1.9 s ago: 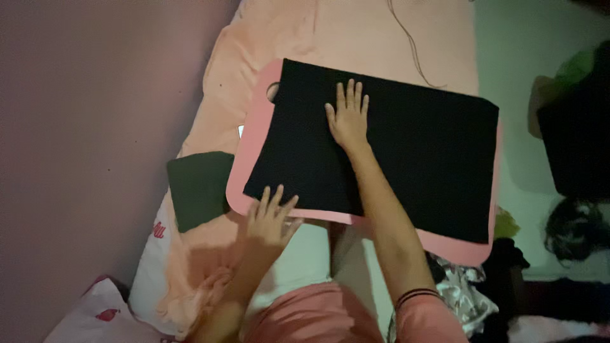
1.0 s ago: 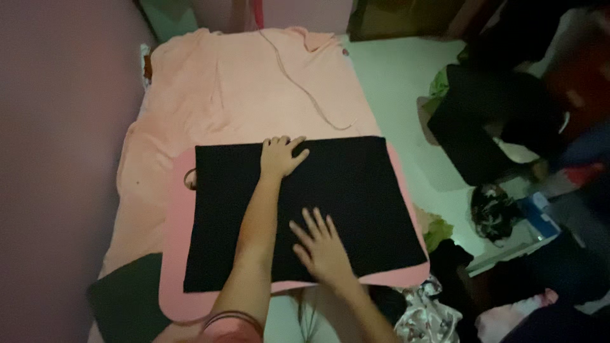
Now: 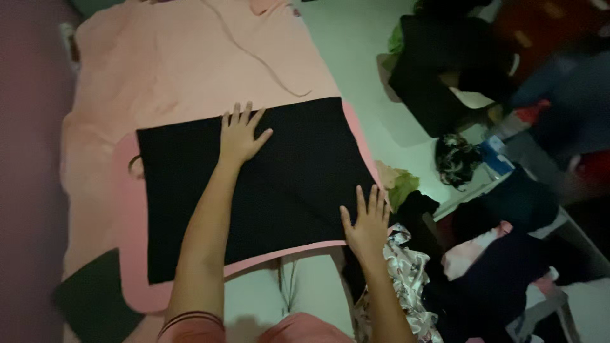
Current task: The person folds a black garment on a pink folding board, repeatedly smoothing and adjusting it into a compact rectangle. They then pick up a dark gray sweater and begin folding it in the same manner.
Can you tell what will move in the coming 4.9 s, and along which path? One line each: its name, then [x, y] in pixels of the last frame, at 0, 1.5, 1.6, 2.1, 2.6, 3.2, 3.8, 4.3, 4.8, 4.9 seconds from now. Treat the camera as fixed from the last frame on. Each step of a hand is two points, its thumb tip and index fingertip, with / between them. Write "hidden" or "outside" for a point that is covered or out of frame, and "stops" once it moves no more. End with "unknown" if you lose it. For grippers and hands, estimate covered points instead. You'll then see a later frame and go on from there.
black T-shirt: [259, 186] [275, 218] [283, 217] [303, 226] [230, 74] [238, 147] [243, 160] [238, 186] [250, 187] [251, 188]
left hand: [273, 132]/[262, 109] [205, 143]/[204, 134] [209, 142]/[209, 128] [166, 188]/[170, 172] [69, 5]/outside [127, 199]/[122, 190] [145, 180]/[139, 174] [141, 267]/[146, 254] [101, 312]/[98, 303] [76, 304]/[77, 301]
right hand: [344, 208]/[360, 186] [458, 230]/[447, 223] [480, 227]/[483, 224] [481, 168]/[486, 175] outside [366, 146]/[370, 138] [379, 168]/[378, 160] [386, 204]/[384, 182] [398, 214]/[395, 211] [403, 207]/[399, 204]

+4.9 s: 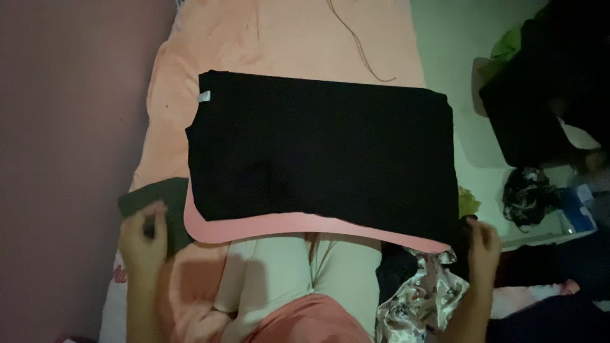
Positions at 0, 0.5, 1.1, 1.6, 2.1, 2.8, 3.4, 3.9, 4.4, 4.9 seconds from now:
left hand: [163, 207]/[163, 205] [244, 195]/[234, 183] [201, 143]/[191, 143] [278, 139]/[272, 127] [238, 159]/[219, 133] [262, 161]/[249, 135] [313, 156]/[307, 131] [308, 159]/[299, 133] [310, 159]/[300, 132] [278, 153]/[271, 133]
right hand: [474, 224]/[470, 220] [450, 190]/[459, 197] [451, 156]/[460, 162] [389, 150]/[392, 143] [432, 178]/[461, 165] [394, 163]/[418, 143] [308, 163]/[312, 139] [412, 177]/[432, 162] [399, 172]/[414, 154] [303, 148]/[304, 130]

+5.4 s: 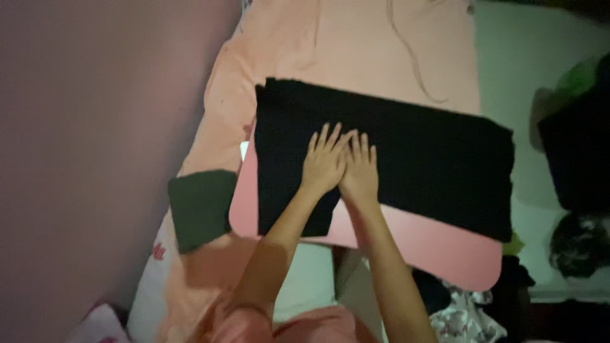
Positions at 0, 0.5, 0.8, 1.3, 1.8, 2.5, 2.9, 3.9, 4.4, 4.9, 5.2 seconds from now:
left hand: [349, 154]/[352, 129] [307, 143]/[291, 118] [314, 178]/[300, 152] [278, 185]/[276, 161] [321, 200]/[320, 173] [335, 199]/[315, 164] [290, 201]/[248, 166] [325, 180]/[310, 149] [394, 163]/[399, 137] [318, 132]/[299, 103] [299, 144]/[281, 120]
right hand: [330, 162]/[346, 139] [332, 160]/[342, 139] [331, 161]/[342, 140] [294, 205]/[309, 171] [316, 191]/[316, 168] [313, 194]/[316, 168] [313, 194]/[317, 167] [426, 176]/[445, 158] [413, 172]/[426, 151] [450, 173]/[472, 159] [477, 204]/[506, 194]

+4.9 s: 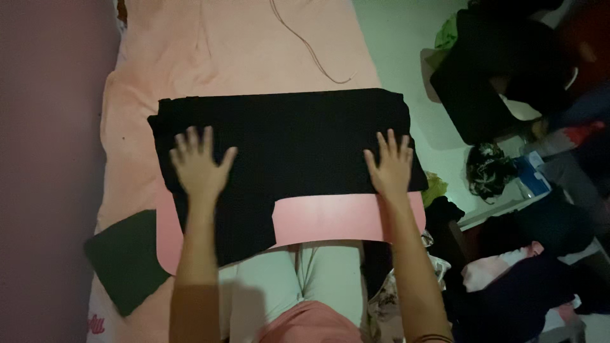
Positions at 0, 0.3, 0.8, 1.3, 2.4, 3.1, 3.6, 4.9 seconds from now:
left hand: [232, 151]/[204, 127] [217, 168]/[190, 150] [310, 165]/[301, 142] [262, 178]/[239, 153] [247, 168]/[232, 142] [294, 181]/[281, 155] [238, 186]/[220, 163] [231, 180]/[209, 155]
right hand: [366, 151]/[380, 132] [397, 171]/[417, 154] [306, 169]/[313, 144] [355, 171]/[370, 149] [353, 163]/[368, 141] [305, 175]/[311, 151] [405, 176]/[422, 160] [319, 177]/[329, 153]

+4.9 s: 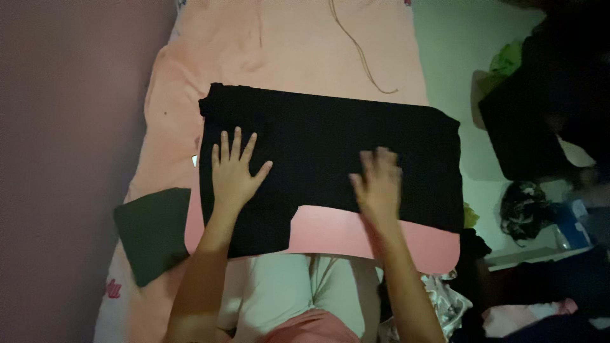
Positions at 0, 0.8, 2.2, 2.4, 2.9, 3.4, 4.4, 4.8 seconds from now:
black T-shirt: [326, 162] [331, 151] [331, 175] [327, 180] [327, 180] [332, 189] [327, 186] [330, 183]
left hand: [269, 163]/[252, 134] [330, 157]/[323, 125] [322, 221]/[308, 187] [346, 184]/[344, 158] [256, 178]/[232, 155] [264, 206]/[237, 181] [269, 215]/[252, 188] [325, 197]/[320, 171]
right hand: [355, 177]/[370, 155] [408, 164]/[428, 145] [412, 243]/[446, 219] [350, 187]/[359, 162] [426, 207]/[447, 188] [428, 224]/[452, 205] [416, 227]/[437, 208] [372, 209]/[386, 183]

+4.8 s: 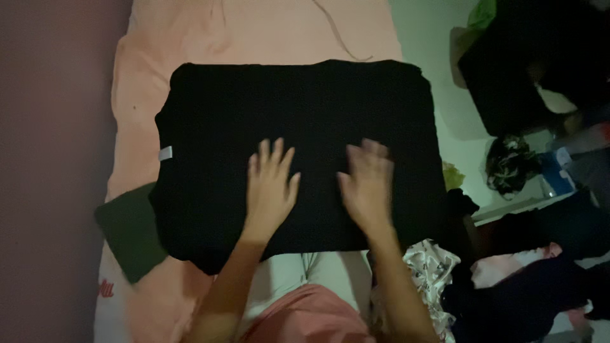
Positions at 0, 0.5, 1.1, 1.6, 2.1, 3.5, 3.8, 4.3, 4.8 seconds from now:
black T-shirt: [299, 160] [299, 160] [294, 173] [297, 169] [298, 172] [333, 53] [324, 43] [303, 133] [306, 144]
left hand: [296, 177]/[287, 151] [261, 171]/[242, 144] [259, 208]/[234, 183] [287, 155]/[260, 121] [203, 98]/[178, 96] [202, 47]/[201, 15] [210, 44]/[196, 7] [191, 181]/[183, 150] [177, 210]/[184, 207]
right hand: [345, 183]/[356, 155] [364, 166]/[380, 141] [376, 197]/[400, 173] [361, 154]/[377, 130] [422, 100]/[432, 103] [465, 60]/[488, 32] [432, 73]/[456, 51] [449, 179]/[440, 164] [450, 193]/[448, 193]

